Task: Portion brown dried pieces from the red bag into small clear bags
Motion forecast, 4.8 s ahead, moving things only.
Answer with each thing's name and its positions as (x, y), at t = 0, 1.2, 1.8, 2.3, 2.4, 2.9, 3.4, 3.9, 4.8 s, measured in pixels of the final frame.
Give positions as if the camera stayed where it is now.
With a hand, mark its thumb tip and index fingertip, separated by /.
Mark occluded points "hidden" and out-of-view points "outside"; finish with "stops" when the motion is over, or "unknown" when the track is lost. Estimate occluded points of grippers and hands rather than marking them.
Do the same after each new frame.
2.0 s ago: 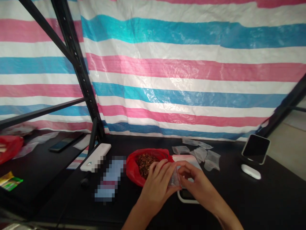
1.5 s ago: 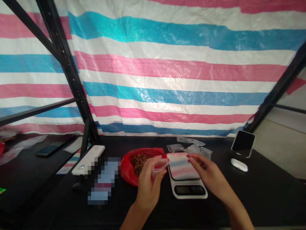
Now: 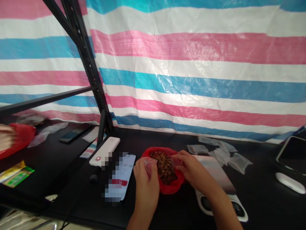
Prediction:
small clear zip bag: (149, 167) (149, 162) (161, 163) (160, 161) (161, 162) (161, 161) (152, 158) (147, 161) (150, 161)
small clear plastic cup: (176, 161) (170, 163) (167, 158) (165, 156) (166, 156) (168, 153) (172, 156) (166, 161) (164, 153)
left hand: (153, 160)/(152, 161) (156, 154)/(154, 153) (160, 162)/(161, 152) (164, 163)/(160, 152) (164, 163)/(160, 152) (159, 161)/(159, 146) (156, 155)/(150, 146) (150, 157)/(147, 151) (151, 162)/(147, 147)
right hand: (179, 166)/(169, 161) (169, 162)/(163, 154) (172, 160)/(163, 154) (173, 157)/(159, 152) (173, 158)/(160, 152) (175, 156)/(164, 149) (178, 160)/(168, 153) (167, 160)/(160, 154) (169, 156)/(163, 148)

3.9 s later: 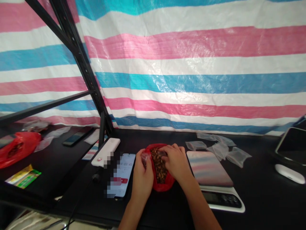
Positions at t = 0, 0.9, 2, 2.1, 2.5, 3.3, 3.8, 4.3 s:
small clear zip bag: (145, 159) (148, 159) (144, 159) (144, 160) (146, 164) (149, 171) (149, 164) (155, 162)
small clear plastic cup: (164, 158) (161, 150) (175, 148) (176, 151) (174, 154) (162, 164) (166, 153) (158, 157)
left hand: (148, 155)/(146, 150) (149, 159)/(145, 146) (148, 155)/(141, 145) (148, 157)/(141, 147) (154, 172)/(152, 157) (153, 165)/(150, 158) (153, 162)/(147, 149) (157, 162)/(153, 147)
right hand: (165, 157)/(159, 152) (166, 153)/(160, 146) (177, 149)/(174, 140) (178, 152)/(174, 143) (177, 157)/(170, 148) (166, 165)/(157, 159) (168, 155)/(163, 151) (165, 156)/(153, 154)

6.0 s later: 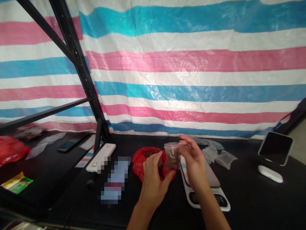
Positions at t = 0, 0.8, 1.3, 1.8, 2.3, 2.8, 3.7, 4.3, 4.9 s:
small clear zip bag: (173, 157) (203, 168) (203, 168) (203, 168) (202, 165) (195, 169) (175, 174) (170, 176) (168, 178)
left hand: (168, 169)/(161, 153) (173, 176)/(178, 167) (166, 166)/(170, 160) (164, 169)/(171, 171) (176, 179)/(186, 184) (174, 172)/(181, 173) (178, 175)/(170, 156) (175, 175)/(171, 166) (176, 176)/(167, 169)
right hand: (179, 145)/(180, 137) (211, 147)/(203, 144) (216, 149)/(208, 147) (213, 153)/(207, 150) (197, 168)/(196, 160) (191, 169)/(190, 161) (189, 156)/(186, 154) (177, 161)/(174, 161) (171, 169)/(164, 164)

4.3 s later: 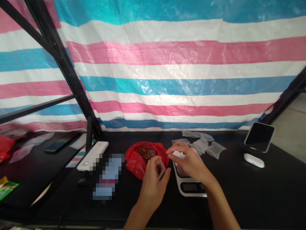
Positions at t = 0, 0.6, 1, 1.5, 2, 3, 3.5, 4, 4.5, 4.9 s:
small clear zip bag: (160, 169) (158, 171) (157, 164) (157, 159) (155, 158) (158, 156) (164, 147) (152, 138) (155, 139) (155, 139)
small clear zip bag: (189, 134) (189, 134) (189, 134) (189, 134) (189, 134) (189, 134) (189, 134) (189, 134) (188, 135) (156, 160)
left hand: (167, 168)/(163, 160) (167, 169)/(159, 163) (155, 155)/(155, 158) (153, 153)/(153, 152) (151, 152)/(152, 151) (152, 154)/(154, 156) (150, 162)/(153, 156) (165, 182)/(173, 181) (166, 183)/(173, 184) (162, 167)/(154, 150)
right hand: (169, 155)/(166, 155) (162, 163)/(155, 159) (163, 153)/(160, 143) (161, 150)/(161, 140) (159, 150)/(158, 139) (157, 153)/(156, 142) (170, 138)/(171, 135) (155, 131)/(153, 132) (190, 135)/(185, 132) (162, 157)/(158, 145)

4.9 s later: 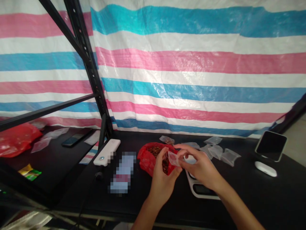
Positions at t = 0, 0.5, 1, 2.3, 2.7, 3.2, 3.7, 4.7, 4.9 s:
small clear zip bag: (174, 158) (166, 161) (141, 161) (147, 163) (147, 163) (148, 162) (147, 161) (150, 162) (151, 163)
red plastic bag of brown dried pieces: (155, 158) (155, 158) (159, 160) (164, 159) stops
left hand: (179, 166)/(169, 150) (162, 156)/(166, 157) (146, 154)/(146, 157) (147, 162)/(148, 164) (148, 164)/(149, 164) (148, 164)/(150, 161) (149, 164)/(150, 160) (150, 166)/(150, 157) (153, 165)/(152, 156)
right hand: (179, 156)/(174, 145) (167, 167)/(162, 152) (167, 156)/(164, 147) (177, 147)/(170, 147) (171, 160)/(164, 153) (171, 163)/(164, 155) (165, 160)/(159, 153) (169, 164)/(158, 156) (165, 164)/(156, 156)

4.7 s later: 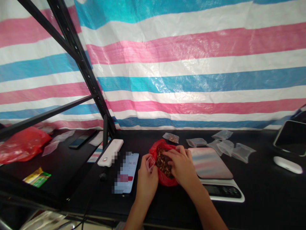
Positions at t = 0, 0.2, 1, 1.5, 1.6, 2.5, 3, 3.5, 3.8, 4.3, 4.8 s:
small clear zip bag: (151, 164) (152, 164) (158, 162) (159, 161) (159, 162) (163, 178) (149, 172) (161, 171) (160, 169) (162, 171) (152, 170)
small clear plastic cup: (167, 160) (166, 161) (163, 157) (164, 156) (163, 156) (168, 165) (162, 164) (168, 155) (166, 157) (163, 165) (165, 163)
left hand: (154, 166)/(153, 156) (156, 165)/(155, 156) (156, 162)/(158, 157) (160, 159)/(157, 152) (160, 159)/(157, 152) (164, 180)/(164, 176) (156, 172)/(153, 166) (170, 170)/(166, 166) (168, 164)/(167, 164) (168, 165)/(167, 162) (160, 167)/(156, 169)
right hand: (173, 163)/(162, 154) (170, 163)/(159, 155) (171, 160)/(159, 152) (170, 157)/(157, 150) (169, 157)/(157, 148) (177, 168)/(165, 161) (166, 166)/(157, 159) (172, 157)/(167, 151) (171, 160)/(164, 152) (172, 163)/(155, 160) (170, 164)/(159, 159)

